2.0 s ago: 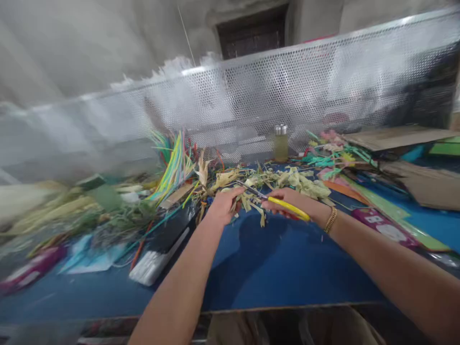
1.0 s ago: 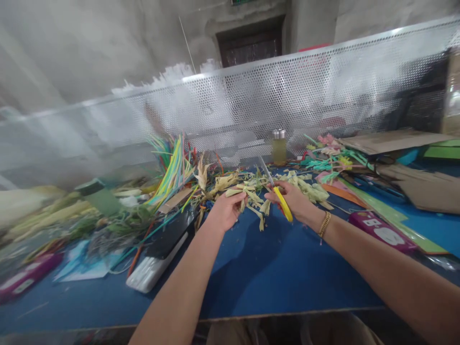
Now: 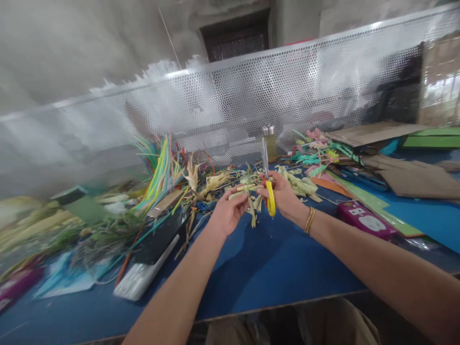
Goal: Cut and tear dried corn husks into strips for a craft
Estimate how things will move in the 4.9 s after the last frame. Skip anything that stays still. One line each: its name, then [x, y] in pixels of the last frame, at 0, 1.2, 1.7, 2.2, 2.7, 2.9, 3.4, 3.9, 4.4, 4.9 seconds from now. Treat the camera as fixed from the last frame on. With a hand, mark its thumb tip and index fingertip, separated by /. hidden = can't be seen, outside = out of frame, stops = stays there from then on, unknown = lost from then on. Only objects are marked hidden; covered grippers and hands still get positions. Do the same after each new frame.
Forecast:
yellow and red handled scissors: [269, 184] [266, 186] [265, 188] [265, 187] [258, 201] [258, 202] [257, 201] [262, 192] [265, 190] [266, 187]
bunch of dried corn husk strips: [249, 195] [251, 205] [249, 206] [249, 204] [235, 197] [235, 197] [237, 197] [241, 198] [246, 201] [246, 197]
left hand: [249, 195]/[241, 188] [252, 200]/[247, 201] [251, 198]/[245, 200] [250, 198]/[244, 198] [225, 186]/[222, 186] [228, 187]/[225, 187] [232, 188]/[230, 189] [236, 187]/[233, 188] [241, 189]/[241, 192] [236, 185]/[239, 192]
right hand: [257, 190]/[261, 178] [255, 190]/[259, 179] [253, 196]/[258, 184] [253, 193]/[258, 182] [246, 205]/[246, 198] [246, 207]/[245, 201] [245, 206]/[246, 203] [250, 196]/[254, 187] [252, 197]/[258, 185] [254, 194]/[260, 181]

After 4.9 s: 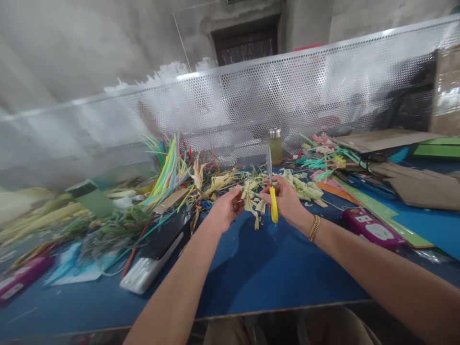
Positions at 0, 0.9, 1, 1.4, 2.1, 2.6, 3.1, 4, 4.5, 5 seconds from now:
yellow and red handled scissors: [272, 190] [275, 193] [282, 207] [273, 220] [272, 219] [271, 219] [272, 221] [283, 205] [292, 205] [292, 205]
bunch of dried corn husk strips: [252, 198] [239, 203] [235, 206] [236, 205] [242, 205] [243, 204] [242, 203] [247, 205] [254, 205] [256, 205]
left hand: [242, 186]/[244, 193] [234, 197]/[229, 199] [229, 197]/[224, 201] [230, 200]/[226, 202] [238, 202]/[233, 205] [238, 202]/[233, 206] [237, 201]/[232, 205] [241, 200]/[235, 204] [249, 193]/[251, 200] [253, 202]/[254, 207]
right hand: [260, 195]/[266, 183] [264, 206]/[259, 197] [272, 220]/[265, 214] [263, 236]/[263, 232] [259, 234]/[261, 232] [260, 234]/[262, 231] [263, 239]/[262, 234] [276, 203]/[286, 200] [255, 203]/[257, 201] [258, 201]/[262, 199]

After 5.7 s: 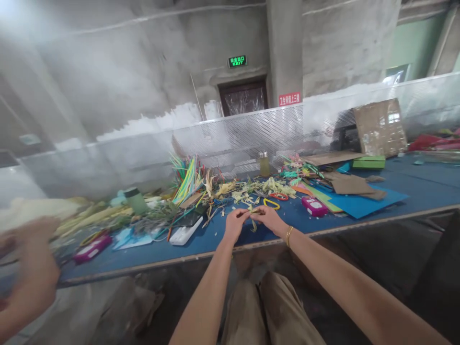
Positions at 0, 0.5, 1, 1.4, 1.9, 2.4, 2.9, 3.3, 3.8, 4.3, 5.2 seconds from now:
bunch of dried corn husk strips: [252, 215] [253, 215] [254, 215] [252, 215] [252, 210] [252, 211] [250, 208] [241, 203] stops
right hand: [251, 216]/[251, 214] [253, 213]/[254, 215] [252, 216]/[255, 214] [252, 212]/[254, 212] [256, 208]/[259, 210] [253, 210]/[256, 211] [252, 210]/[257, 206] [241, 212]/[244, 211] [246, 209]/[247, 208] stops

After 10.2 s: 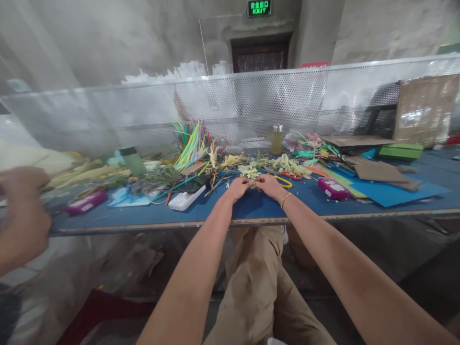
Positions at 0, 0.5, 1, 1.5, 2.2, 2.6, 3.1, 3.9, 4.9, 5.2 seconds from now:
left hand: [256, 183]/[250, 189] [256, 184]/[251, 188] [255, 180]/[249, 185] [254, 181]/[249, 186] [248, 177]/[245, 182] [255, 180]/[250, 182] [253, 181]/[249, 185] [255, 180]/[251, 183] [254, 190]/[254, 191] [245, 179]/[247, 178]
right hand: [254, 185]/[255, 186] [252, 184]/[256, 187] [253, 182]/[255, 185] [254, 183]/[253, 184] [258, 180]/[258, 181] [254, 181]/[255, 182] [252, 182]/[254, 183] [253, 183]/[255, 185] [258, 171]/[260, 175] unknown

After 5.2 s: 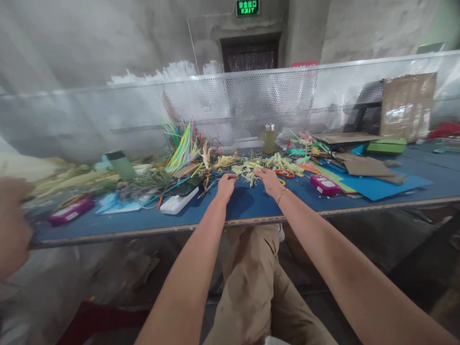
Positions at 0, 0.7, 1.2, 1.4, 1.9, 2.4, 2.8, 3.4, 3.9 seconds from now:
left hand: [239, 179]/[240, 178] [246, 178]/[242, 180] [247, 180]/[244, 182] [248, 181]/[244, 182] [247, 180]/[244, 184] [248, 181]/[243, 187] stops

